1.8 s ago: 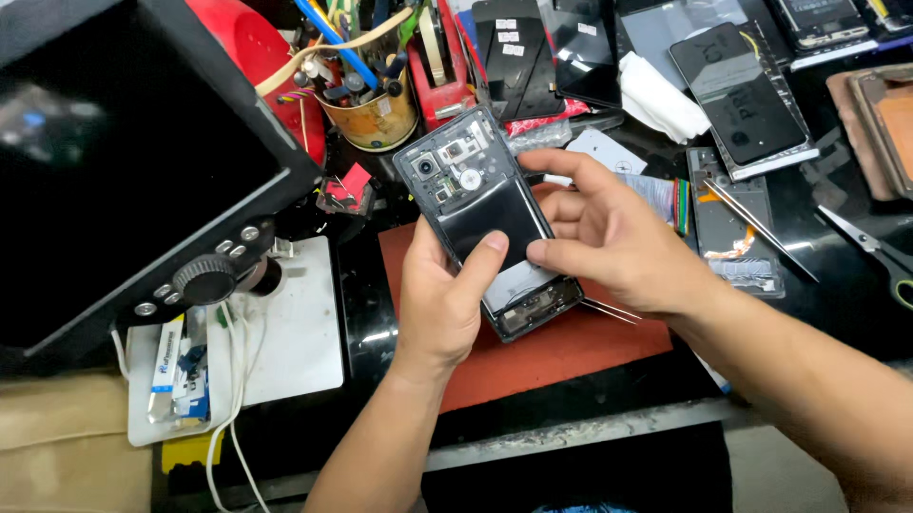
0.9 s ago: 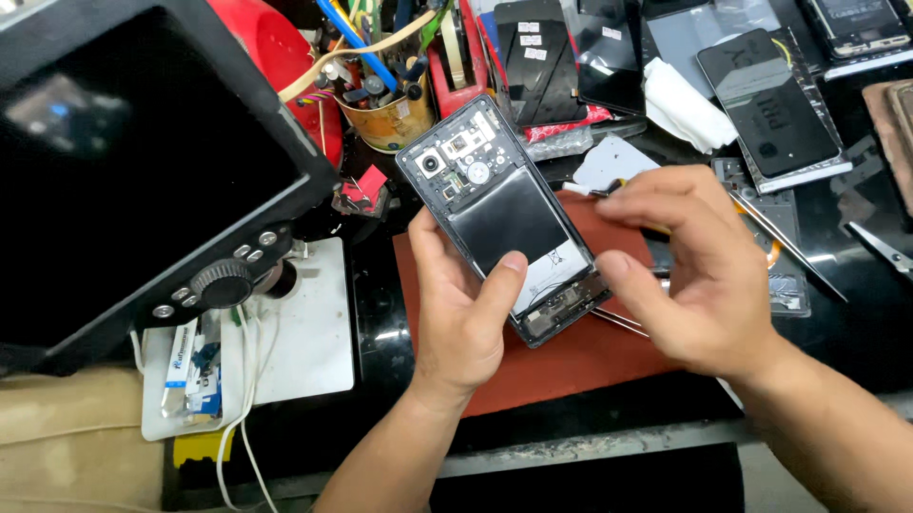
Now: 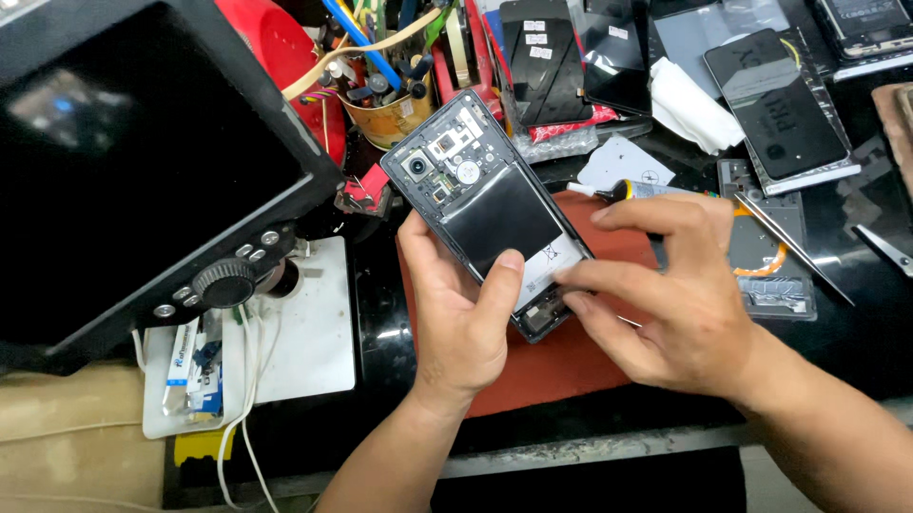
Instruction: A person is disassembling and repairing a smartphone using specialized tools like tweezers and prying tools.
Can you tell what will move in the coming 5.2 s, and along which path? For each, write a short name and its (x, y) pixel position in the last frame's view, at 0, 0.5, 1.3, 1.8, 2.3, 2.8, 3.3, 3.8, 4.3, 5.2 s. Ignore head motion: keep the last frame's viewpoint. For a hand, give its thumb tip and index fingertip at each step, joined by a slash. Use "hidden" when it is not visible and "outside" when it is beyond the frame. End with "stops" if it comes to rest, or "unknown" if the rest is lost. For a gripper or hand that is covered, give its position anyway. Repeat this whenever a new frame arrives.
opened smartphone with exposed battery: (491, 217) (474, 208) (487, 213) stops
flat silver tweezers: (609, 319) (609, 319) (655, 271) (647, 281) (638, 275) (643, 272) (631, 267) (625, 268) (626, 272) (709, 293)
left hand: (510, 257)/(451, 198) (489, 246)/(433, 197) (509, 259)/(447, 205) (502, 256)/(443, 203) (506, 257)/(447, 204) (506, 257)/(447, 204) (512, 259)/(451, 204) (514, 260)/(449, 203) (516, 259)/(451, 204) (504, 252)/(445, 199)
right hand: (570, 293)/(564, 275) (618, 322)/(589, 286) (633, 282)/(646, 267) (627, 293)/(660, 274) (618, 293)/(647, 267) (624, 285)/(655, 263) (611, 280)/(635, 257) (607, 279)/(631, 260) (610, 282)/(633, 263) (684, 312)/(657, 307)

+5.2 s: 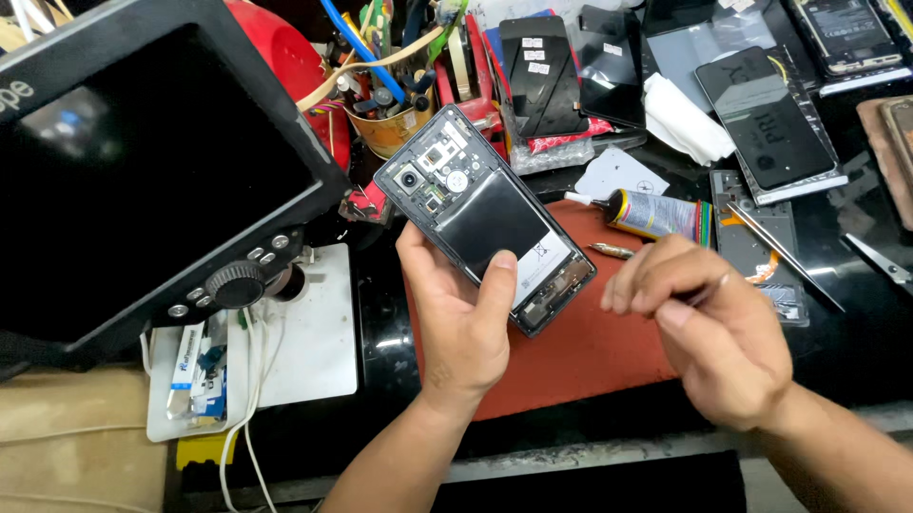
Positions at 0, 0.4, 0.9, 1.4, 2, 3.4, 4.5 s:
opened smartphone with exposed battery: (485, 221) (483, 222) (483, 221) (482, 223) (488, 224) (504, 236) (512, 239)
flat silver tweezers: (696, 295) (574, 338) (590, 378) (585, 387) (570, 388) (617, 385) (635, 378)
left hand: (502, 257)/(445, 207) (502, 261)/(444, 209) (503, 260)/(446, 207) (499, 259)/(441, 210) (505, 262)/(448, 213) (521, 275)/(466, 222) (530, 280)/(472, 224)
right hand: (673, 313)/(648, 309) (554, 305)/(535, 294) (562, 325)/(541, 307) (544, 345)/(527, 314) (560, 340)/(531, 323) (577, 339)/(580, 307) (585, 332)/(601, 294)

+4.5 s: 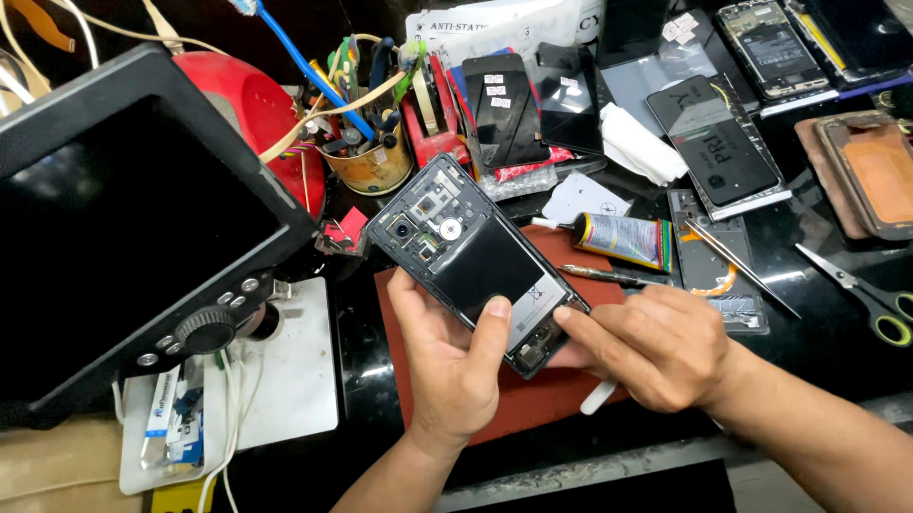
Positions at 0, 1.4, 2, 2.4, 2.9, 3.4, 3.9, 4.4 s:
flat silver tweezers: (602, 393) (718, 271) (650, 283) (648, 286) (656, 296) (665, 306) (687, 327) (688, 323)
right hand: (554, 351)/(565, 314) (659, 282)/(667, 263) (590, 280)/(594, 271) (588, 282)/(596, 279) (596, 289)/(606, 288) (602, 293)/(613, 291) (624, 320)/(631, 313) (626, 323)/(635, 315)

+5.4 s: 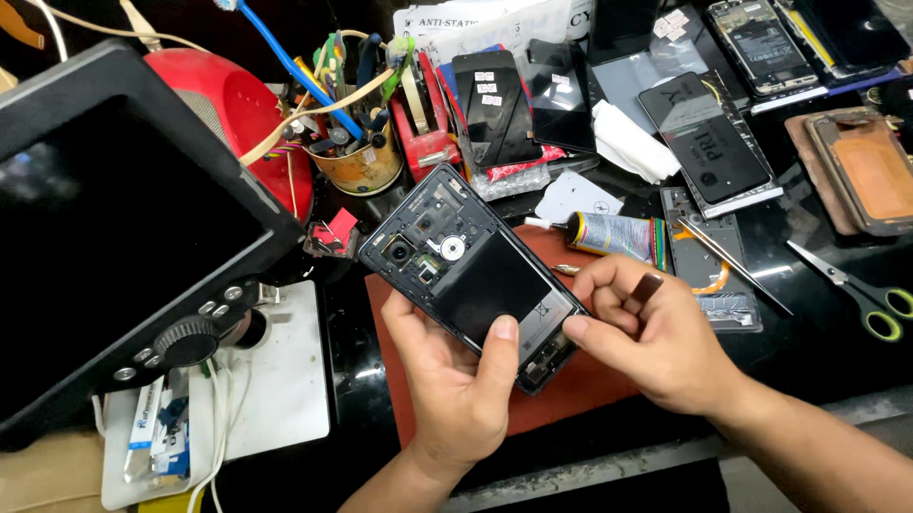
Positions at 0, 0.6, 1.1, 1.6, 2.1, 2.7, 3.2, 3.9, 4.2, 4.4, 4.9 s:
flat silver tweezers: (642, 292) (725, 241) (664, 312) (651, 307) (654, 294) (663, 282) (659, 279) (652, 278) (657, 274) (730, 255) (613, 280)
left hand: (505, 325)/(439, 270) (477, 308)/(426, 255) (489, 319)/(424, 263) (492, 315)/(429, 262) (497, 313)/(432, 265) (496, 316)/(431, 265) (496, 315)/(430, 264) (493, 315)/(427, 259) (497, 316)/(433, 263) (493, 315)/(426, 263) (507, 329)/(435, 280)
right hand: (570, 323)/(578, 305) (738, 211)/(677, 231) (601, 331)/(623, 316) (596, 316)/(609, 313) (602, 305)/(617, 304) (610, 291)/(620, 293) (609, 289)/(617, 288) (608, 286)/(616, 285) (614, 281)/(621, 281) (696, 258)/(669, 257) (574, 317)/(566, 302)

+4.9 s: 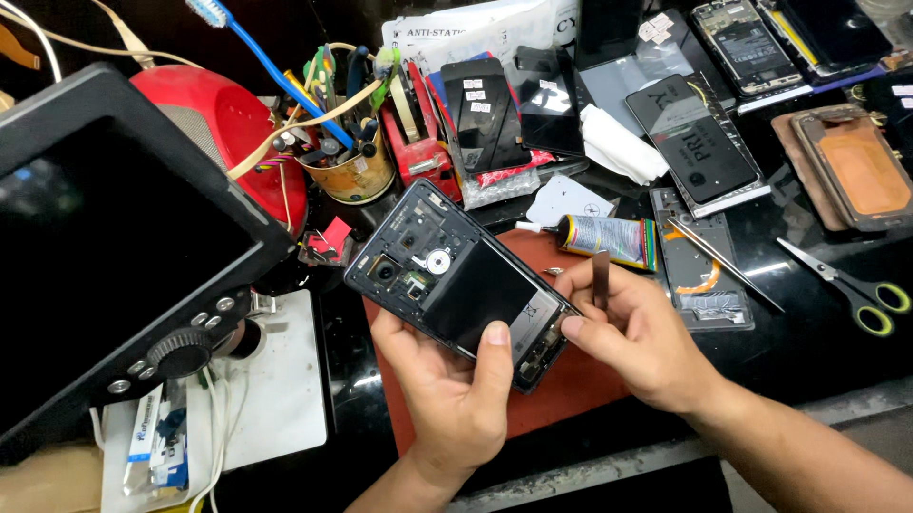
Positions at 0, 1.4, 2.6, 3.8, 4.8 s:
opened smartphone with exposed battery: (462, 285) (465, 282) (468, 274) (465, 274) (505, 290)
flat silver tweezers: (601, 282) (613, 255) (579, 342) stops
black-handled craft knife: (553, 271) (553, 271) (553, 271) (640, 264) (850, 272)
left hand: (495, 333)/(424, 287) (481, 317)/(421, 269) (468, 291)/(442, 247) (464, 284)/(435, 246) (491, 299)/(457, 247)
right hand: (563, 320)/(555, 305) (614, 286)/(575, 272) (762, 244)/(755, 240) (620, 284)/(599, 262) (755, 283)/(755, 270)

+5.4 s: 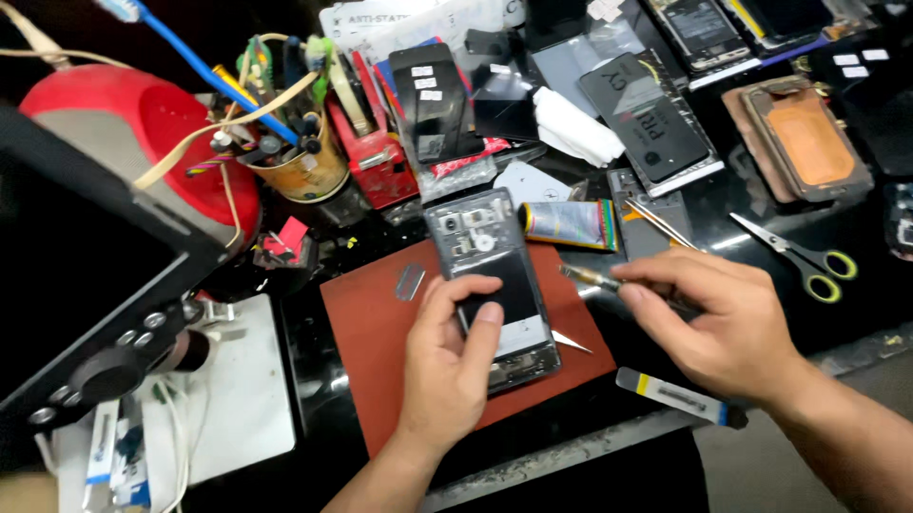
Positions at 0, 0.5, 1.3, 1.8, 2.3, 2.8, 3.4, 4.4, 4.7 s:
opened smartphone with exposed battery: (494, 289) (496, 297) (491, 295) (435, 255) (405, 249) (404, 248) (403, 245) (408, 250) (448, 270)
black-handled craft knife: (628, 291) (581, 307) (585, 314) (573, 327) (558, 343) (548, 339) (543, 334) (551, 340) (577, 315)
left hand: (488, 307)/(496, 289) (494, 311)/(500, 305) (492, 308)/(505, 301) (435, 300)/(408, 236) (411, 310)/(380, 238) (421, 318)/(391, 240) (419, 319)/(385, 241) (420, 318)/(382, 241) (454, 305)/(471, 290)
right hand: (629, 291)/(618, 275) (557, 325)/(553, 307) (569, 325)/(560, 310) (555, 343)/(553, 337) (531, 361)/(519, 348) (526, 360)/(505, 346) (522, 363)/(491, 314) (529, 368)/(500, 323) (560, 339)/(553, 317)

